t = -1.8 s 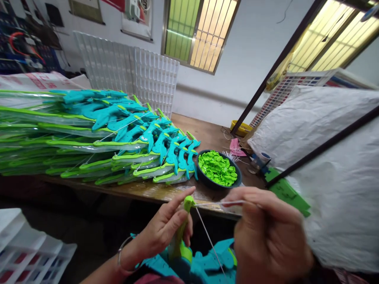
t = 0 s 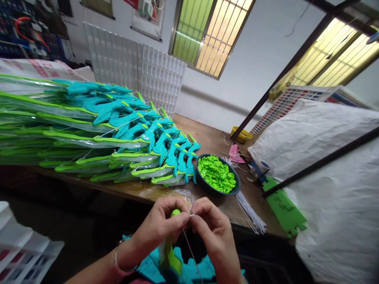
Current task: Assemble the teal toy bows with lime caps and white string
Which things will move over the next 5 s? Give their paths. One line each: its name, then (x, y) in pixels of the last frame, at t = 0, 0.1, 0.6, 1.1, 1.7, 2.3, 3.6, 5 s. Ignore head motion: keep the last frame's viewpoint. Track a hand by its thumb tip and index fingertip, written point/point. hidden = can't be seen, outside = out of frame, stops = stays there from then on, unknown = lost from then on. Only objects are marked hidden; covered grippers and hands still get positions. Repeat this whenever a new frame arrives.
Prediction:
teal and lime toy bow: (171, 260) (171, 261) (169, 263) (169, 262) (173, 262) (174, 265) (177, 269) (184, 258)
white bow string: (189, 245) (189, 246) (189, 250) (184, 250) (189, 251) (191, 255) (206, 260) (199, 238)
left hand: (192, 213)/(185, 221) (192, 214)/(184, 222) (192, 215)/(187, 222) (191, 218)/(185, 225) (195, 219)/(185, 227) (194, 218)/(185, 227) (199, 214)/(189, 222) (201, 211)/(193, 218)
right hand: (193, 215)/(193, 219) (194, 218)/(191, 224) (194, 217)/(194, 223) (196, 222)/(190, 225) (202, 223)/(198, 227) (191, 225)/(189, 220) (212, 225)/(207, 222) (203, 218)/(202, 225)

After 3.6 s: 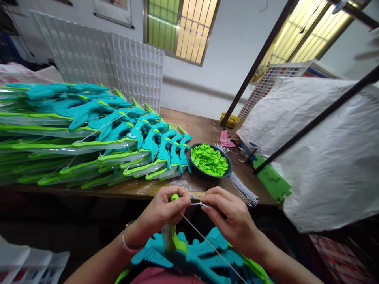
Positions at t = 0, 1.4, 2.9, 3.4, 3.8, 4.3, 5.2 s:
teal and lime toy bow: (176, 248) (182, 238) (183, 243) (184, 243) (186, 241) (186, 240) (184, 244)
white bow string: (201, 235) (195, 219) (193, 222) (190, 219) (189, 216) (190, 217) (190, 208)
right hand: (204, 205)/(200, 203) (197, 201)/(196, 207) (196, 205)/(193, 211) (194, 208)/(192, 214) (193, 208)/(190, 213) (195, 209)/(193, 214) (195, 211)/(192, 216)

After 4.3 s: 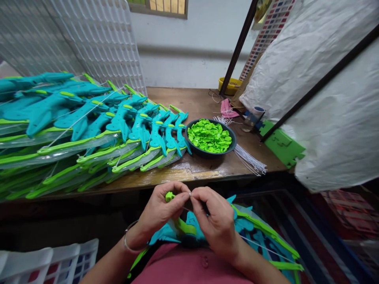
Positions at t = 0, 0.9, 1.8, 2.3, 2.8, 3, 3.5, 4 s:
white bow string: (188, 209) (189, 197) (190, 201) (189, 204) (188, 206) (188, 204) (189, 203) (193, 210)
right hand: (194, 199)/(191, 205) (194, 200)/(191, 207) (195, 206)/(190, 208) (190, 205)/(189, 211) (191, 204)/(188, 211) (187, 205)/(189, 209) (188, 201)/(190, 208) (200, 202)/(203, 209)

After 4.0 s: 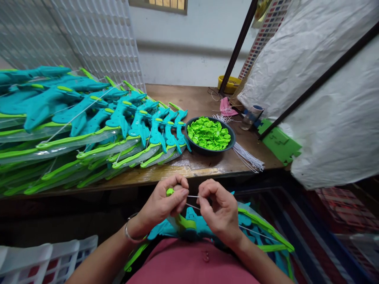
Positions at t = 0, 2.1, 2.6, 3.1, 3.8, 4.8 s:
teal and lime toy bow: (187, 230) (59, 94) (92, 102) stops
teal and lime toy bow: (202, 227) (202, 227) (202, 227) (198, 216) (200, 215) (185, 196)
white bow string: (194, 205) (52, 105) stops
lime plastic cap: hidden hidden hidden hidden (213, 135) (225, 152)
left hand: (190, 188)/(185, 189) outside outside (165, 177)/(161, 173) (191, 225)/(192, 218) (190, 193)/(189, 197)

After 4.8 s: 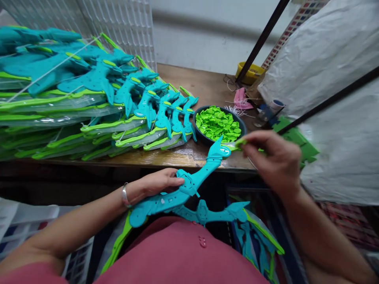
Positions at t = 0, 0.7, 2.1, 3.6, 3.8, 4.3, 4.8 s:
teal and lime toy bow: (185, 185) (193, 224) (192, 230) (158, 146) (167, 150) (179, 161) (181, 166)
lime plastic cap: (236, 145) (200, 222) (193, 232) hidden hidden hidden hidden
lime plastic cap: hidden hidden hidden (215, 129) (194, 155) (191, 170) (187, 172)
left hand: (190, 183)/(188, 186) (192, 231)/(195, 222) (195, 240)/(190, 229) (138, 128)/(175, 139) (140, 137)/(177, 148) (173, 156)/(183, 168) (189, 176)/(187, 168)
right hand: (241, 143)/(241, 140) (202, 232)/(200, 226) (191, 245)/(197, 226) (216, 130)/(215, 127) (198, 155)/(197, 154) (196, 171)/(197, 171) (194, 175)/(191, 177)

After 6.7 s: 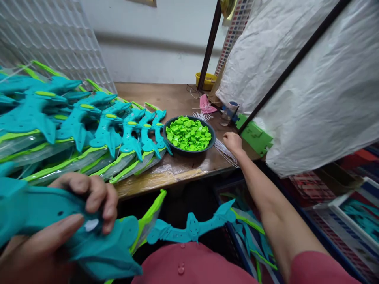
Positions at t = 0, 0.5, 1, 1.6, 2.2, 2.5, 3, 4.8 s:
teal and lime toy bow: (30, 209) (95, 215) (144, 214) (139, 244) (116, 255) (47, 266) (62, 255) (137, 201)
lime plastic cap: (124, 204) (97, 218) (145, 214) (142, 253) (116, 266) (41, 283) (58, 270) (133, 209)
white bow string: hidden (222, 151) (181, 193) (181, 209) (181, 209) (213, 225) (212, 236) (227, 241)
left hand: (85, 205)/(80, 187) (140, 189)/(140, 187) (171, 195)/(169, 195) (179, 230)/(175, 230) (159, 228)/(156, 227) (111, 225)/(104, 221) (122, 225)/(114, 226) (117, 261)/(128, 177)
right hand: (223, 138)/(221, 139) (221, 151)/(223, 152) (185, 206)/(186, 213) (193, 165)/(190, 166) (225, 150)/(227, 149) (230, 171)/(224, 171) (212, 178)/(207, 182) (231, 173)/(227, 176)

